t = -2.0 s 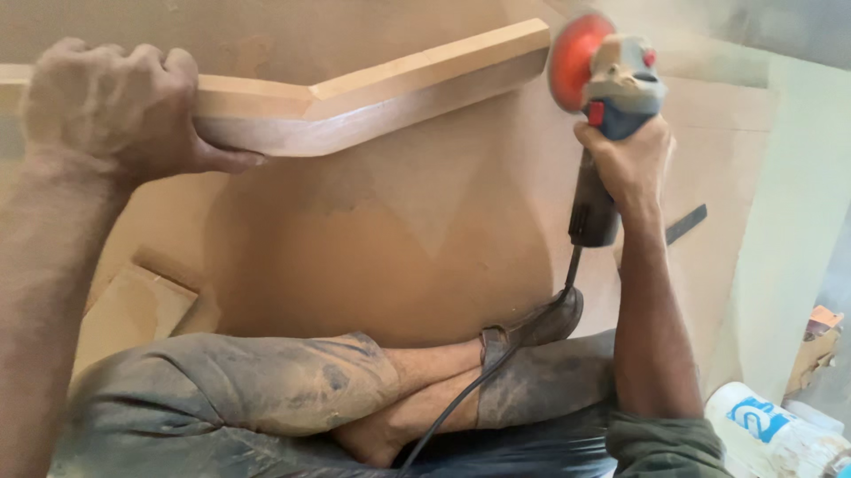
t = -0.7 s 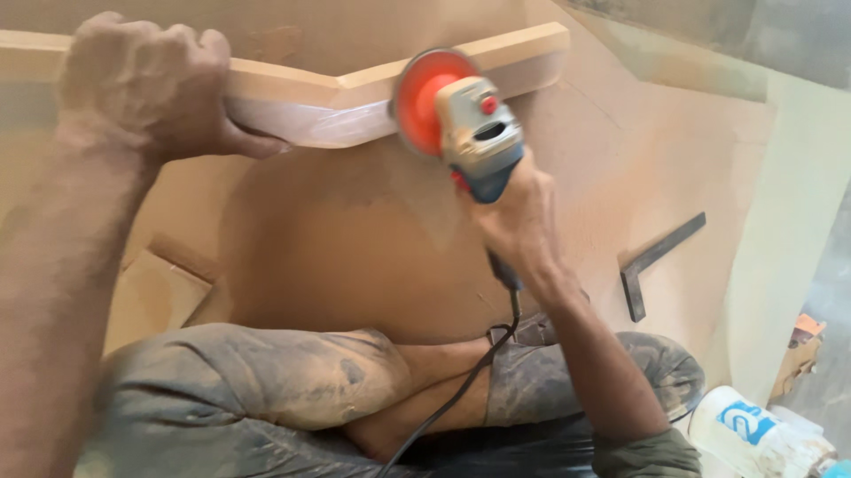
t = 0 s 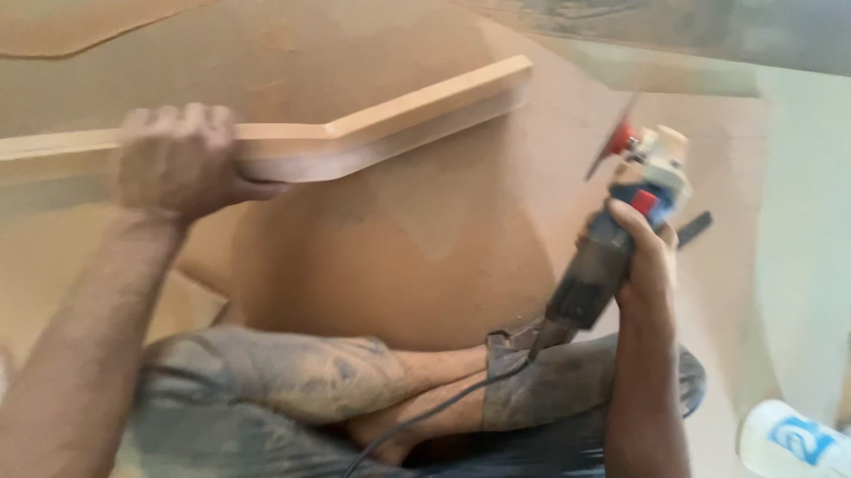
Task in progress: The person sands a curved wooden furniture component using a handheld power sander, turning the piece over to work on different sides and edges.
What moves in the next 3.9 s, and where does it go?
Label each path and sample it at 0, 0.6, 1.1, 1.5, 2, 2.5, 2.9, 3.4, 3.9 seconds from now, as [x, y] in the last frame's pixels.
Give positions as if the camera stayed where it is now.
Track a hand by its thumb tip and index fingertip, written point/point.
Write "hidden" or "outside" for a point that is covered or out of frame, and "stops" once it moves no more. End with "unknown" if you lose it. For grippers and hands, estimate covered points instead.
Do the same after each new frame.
long curved wooden piece: [246, 146] [134, 228] [4, 257] outside outside outside outside outside outside
corded power sander with orange disc: [628, 212] [604, 239] [590, 236] [584, 235] [582, 237] [588, 246] [584, 245] [611, 236] [608, 258]
left hand: [279, 196]/[207, 142] [293, 192]/[247, 169] [219, 195]/[172, 183] [190, 155]/[103, 139] [204, 115]/[153, 42] [341, 63]/[276, 156] [349, 113]/[274, 177] [188, 178]/[168, 76] [205, 163]/[211, 117]
right hand: [618, 207]/[614, 200] [609, 229]/[587, 219] [597, 225]/[579, 219] [587, 223]/[571, 219] [583, 227]/[568, 223] [593, 228]/[580, 215] [586, 230]/[576, 219] [615, 238]/[602, 211] [611, 269]/[599, 239]

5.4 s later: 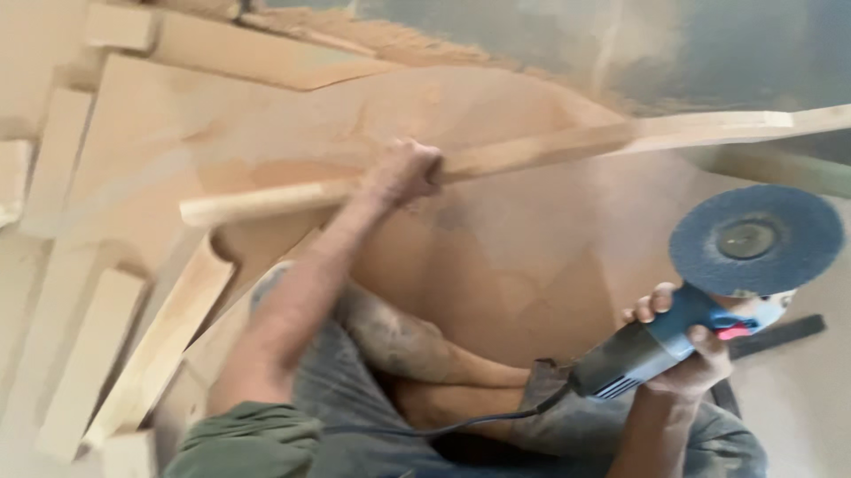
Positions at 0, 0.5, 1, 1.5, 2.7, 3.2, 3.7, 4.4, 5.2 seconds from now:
long curved wooden piece: [598, 139] [640, 179] [622, 64] [501, 49] [451, 110] [453, 111] [458, 112] [442, 114] [454, 118]
corded power sander with orange disc: [702, 316] [702, 310] [773, 314] [725, 308] [464, 218] [420, 215] [612, 111] [424, 207] [630, 110]
left hand: [438, 182]/[432, 171] [369, 194]/[378, 171] [359, 269]/[367, 232] [357, 290]/[330, 245] [325, 222]/[317, 224] [331, 230]/[321, 229] [335, 237]/[318, 229] [330, 224]/[322, 224] [326, 226]/[319, 224]
right hand: [700, 334]/[681, 302] [702, 321]/[686, 288] outside/[762, 287] [790, 299]/[725, 271] [456, 266]/[474, 161] [421, 254]/[423, 158] [588, 148]/[635, 56] [427, 249]/[430, 154] [601, 155]/[652, 56]

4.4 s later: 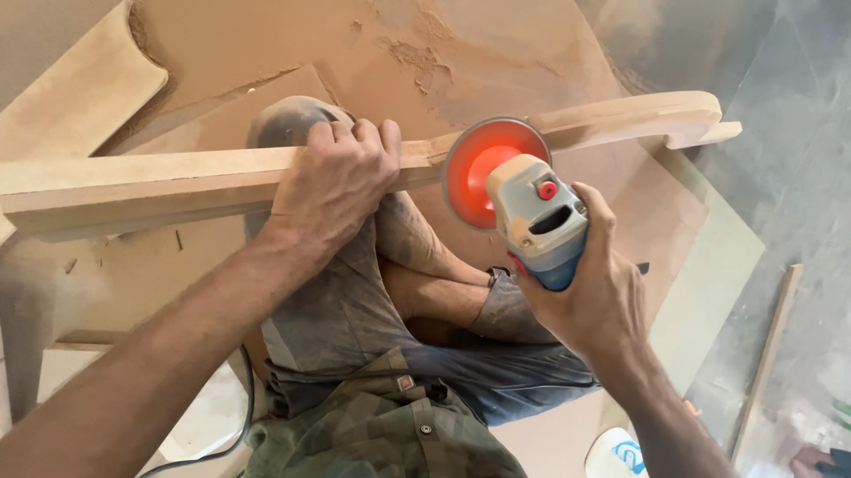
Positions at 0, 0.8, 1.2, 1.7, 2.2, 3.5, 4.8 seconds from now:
long curved wooden piece: [598, 122] [608, 137] [603, 131] [603, 124] [609, 118] [625, 94] [612, 108]
corded power sander with orange disc: [539, 226] [719, 211] [551, 235] [566, 218] [715, 242] [726, 207] [740, 228]
left hand: [364, 148]/[358, 149] [367, 156]/[361, 154] [365, 142]/[360, 150] [362, 140]/[356, 146] [359, 141]/[355, 139] [367, 186]/[353, 127] [365, 129]/[358, 132]
right hand: [515, 263]/[583, 181] [670, 227]/[767, 183] [524, 272]/[599, 192] [541, 253]/[619, 180] [665, 248]/[758, 215] [676, 210]/[766, 176] [684, 240]/[772, 211]

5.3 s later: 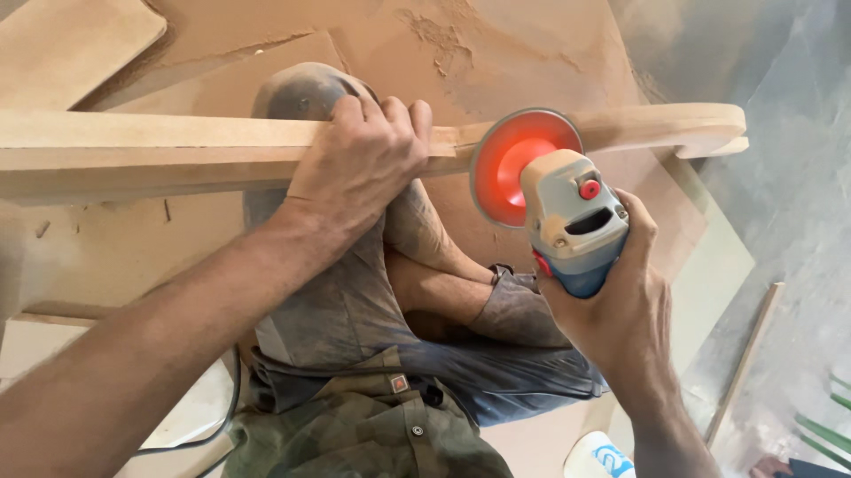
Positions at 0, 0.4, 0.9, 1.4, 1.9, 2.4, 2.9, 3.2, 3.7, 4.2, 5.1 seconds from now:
long curved wooden piece: [625, 127] [625, 130] [632, 126] [648, 109] [656, 103] [648, 98] [620, 99] [639, 78] [638, 59] [665, 47] [618, 62]
corded power sander with orange disc: [574, 226] [570, 218] [696, 263] [561, 226] [733, 208] [563, 224] [699, 191] [690, 233] [571, 220] [662, 169] [668, 172]
left hand: [383, 125]/[377, 132] [389, 124]/[382, 134] [387, 123]/[384, 131] [385, 139]/[385, 122] [378, 178]/[374, 122] [373, 166]/[373, 117] [364, 160]/[363, 117] [366, 196]/[343, 121] [372, 218]/[340, 154] [369, 214]/[342, 156] [372, 225]/[329, 157]
right hand: [541, 265]/[621, 188] [543, 260]/[620, 180] [644, 275]/[741, 236] [525, 260]/[610, 192] [681, 218]/[757, 200] [532, 262]/[618, 184] [651, 212]/[733, 181] [645, 244]/[723, 214] [538, 262]/[616, 180] [617, 202]/[691, 151] [626, 187]/[704, 142]

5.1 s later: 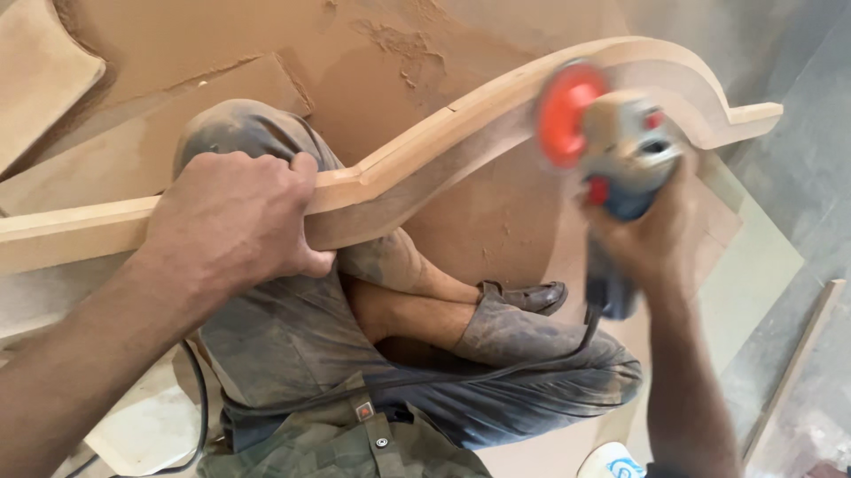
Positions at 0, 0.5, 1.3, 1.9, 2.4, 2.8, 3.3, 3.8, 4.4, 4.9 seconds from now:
long curved wooden piece: [539, 82] [574, 69] [543, 85] [544, 95] [550, 159] [476, 130] [377, 161] [372, 157] [397, 204] [365, 201]
corded power sander with orange disc: [620, 179] [473, 256] [497, 258] [646, 192] [674, 317] [698, 348] [678, 334] [640, 322] [593, 292] [593, 302]
left hand: [321, 262]/[271, 201] [323, 264]/[273, 201] [321, 260]/[281, 197] [316, 256]/[292, 202] [314, 201]/[304, 215] [158, 258]/[91, 249] [237, 279]/[187, 221] [280, 253]/[226, 227] [242, 303]/[206, 267] [267, 282]/[233, 237]
right hand: [581, 198]/[650, 146] [478, 289]/[526, 213] [474, 300]/[530, 212] [607, 215]/[670, 163] [651, 331]/[671, 286] [689, 366]/[691, 324] [727, 346]/[673, 299] [702, 325]/[642, 289] [547, 322]/[640, 256] [543, 321]/[638, 248]

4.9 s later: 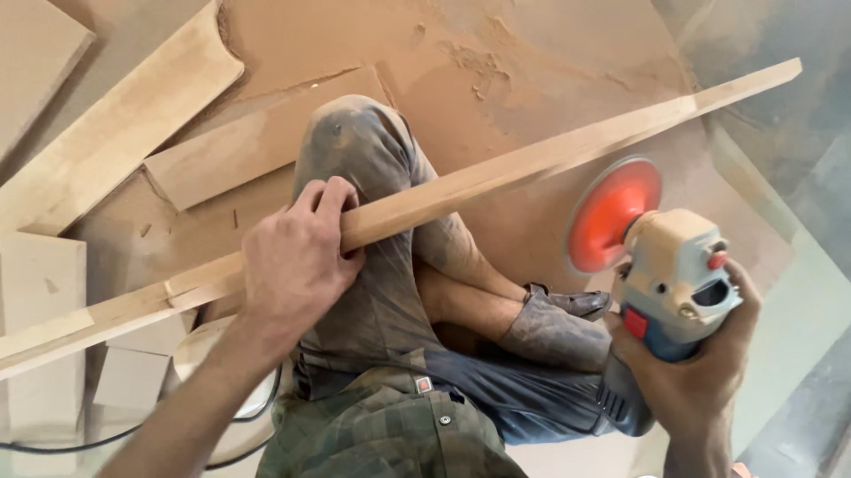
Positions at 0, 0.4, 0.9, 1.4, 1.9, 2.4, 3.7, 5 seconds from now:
long curved wooden piece: [459, 189] [477, 155] [461, 164] [491, 147] [506, 135] [492, 142] [503, 136] [448, 165]
corded power sander with orange disc: [665, 305] [613, 273] [575, 222] [698, 234] [513, 244] [726, 187] [713, 244] [729, 238]
left hand: [363, 249]/[347, 203] [376, 238]/[345, 193] [376, 231]/[336, 200] [371, 225]/[342, 189] [377, 231]/[344, 188] [377, 220]/[342, 187] [387, 223]/[358, 170] [351, 240]/[298, 181]
right hand: [611, 319]/[717, 258] [566, 303]/[662, 226] [557, 267]/[633, 179] [655, 244]/[739, 190] [518, 294]/[576, 194] [690, 204]/[746, 166] [676, 251]/[733, 216] [696, 249]/[741, 214]

